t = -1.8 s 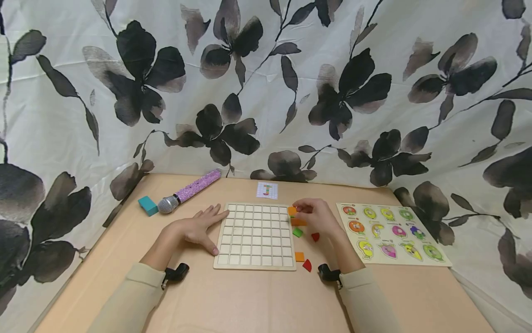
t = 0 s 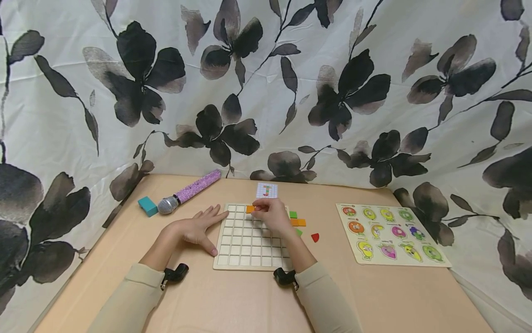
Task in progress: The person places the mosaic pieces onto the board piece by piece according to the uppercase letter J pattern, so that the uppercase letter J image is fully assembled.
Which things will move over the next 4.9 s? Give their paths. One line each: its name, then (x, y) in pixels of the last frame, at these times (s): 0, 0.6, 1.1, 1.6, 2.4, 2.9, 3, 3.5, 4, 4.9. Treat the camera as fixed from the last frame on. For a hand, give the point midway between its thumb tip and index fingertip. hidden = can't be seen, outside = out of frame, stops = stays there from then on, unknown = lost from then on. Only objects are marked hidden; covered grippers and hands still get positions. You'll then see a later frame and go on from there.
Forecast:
right hand: (249, 211) (248, 214) (248, 215) (247, 216) (247, 216) (244, 213) (244, 211) (251, 205) (264, 199) (285, 197)

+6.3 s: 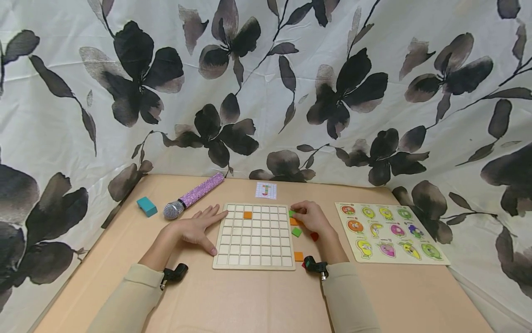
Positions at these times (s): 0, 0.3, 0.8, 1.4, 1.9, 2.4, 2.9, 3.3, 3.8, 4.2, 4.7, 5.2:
green square tile: (292, 214) (292, 214) (292, 213) (292, 213) (292, 212) (290, 203) (282, 198) (273, 199) (265, 200) (260, 204) (256, 212) (255, 213)
right hand: (290, 212) (290, 213) (290, 213) (290, 212) (290, 210) (288, 203) (280, 200) (271, 199) (263, 200) (259, 205) (254, 211) (253, 213)

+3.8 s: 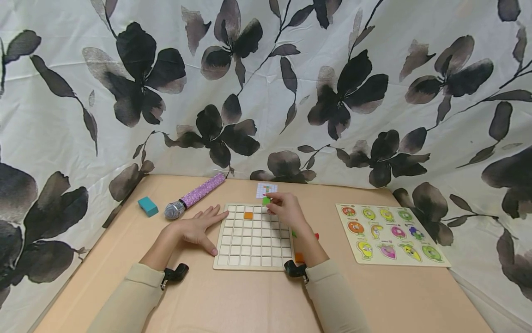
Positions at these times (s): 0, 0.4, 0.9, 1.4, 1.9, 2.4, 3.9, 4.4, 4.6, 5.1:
green square tile: (266, 201) (261, 205) (257, 212) (256, 213) stops
right hand: (264, 201) (260, 206) (255, 212) (254, 213) (254, 215) (255, 218) (253, 211) (259, 206) (264, 204) (277, 200)

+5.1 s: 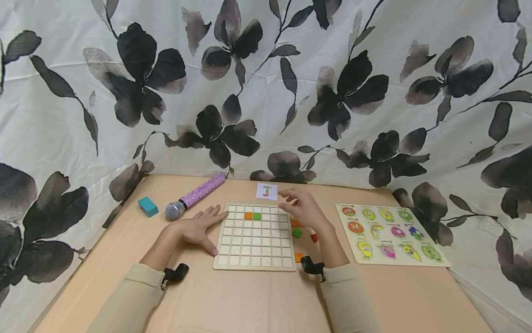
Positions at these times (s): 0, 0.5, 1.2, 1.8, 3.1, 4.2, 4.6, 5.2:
orange square tile: (302, 223) (302, 223) (302, 223) (300, 223) (301, 221) (298, 213) (293, 206) (284, 202)
right hand: (277, 201) (288, 205) (297, 215) (297, 223) (299, 221) (298, 212) (292, 207) (284, 203)

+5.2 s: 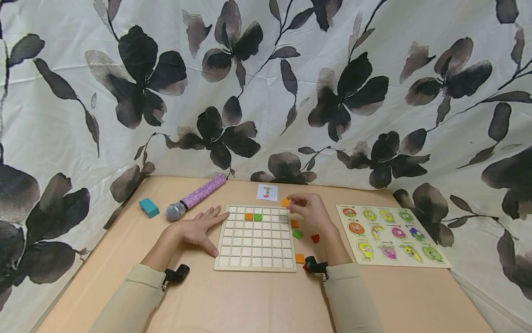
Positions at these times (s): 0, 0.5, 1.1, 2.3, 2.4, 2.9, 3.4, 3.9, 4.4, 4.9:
orange square tile: (285, 203) (278, 202) (270, 205) (267, 213) (267, 214) stops
right hand: (285, 204) (277, 203) (270, 205) (266, 214) stops

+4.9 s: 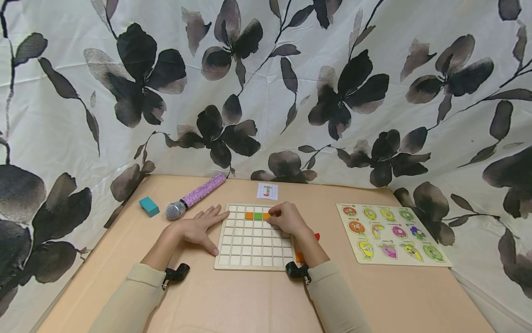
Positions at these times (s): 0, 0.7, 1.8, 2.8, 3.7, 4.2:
right hand: (265, 217) (264, 210) (279, 202) (290, 207) (291, 219) (291, 223)

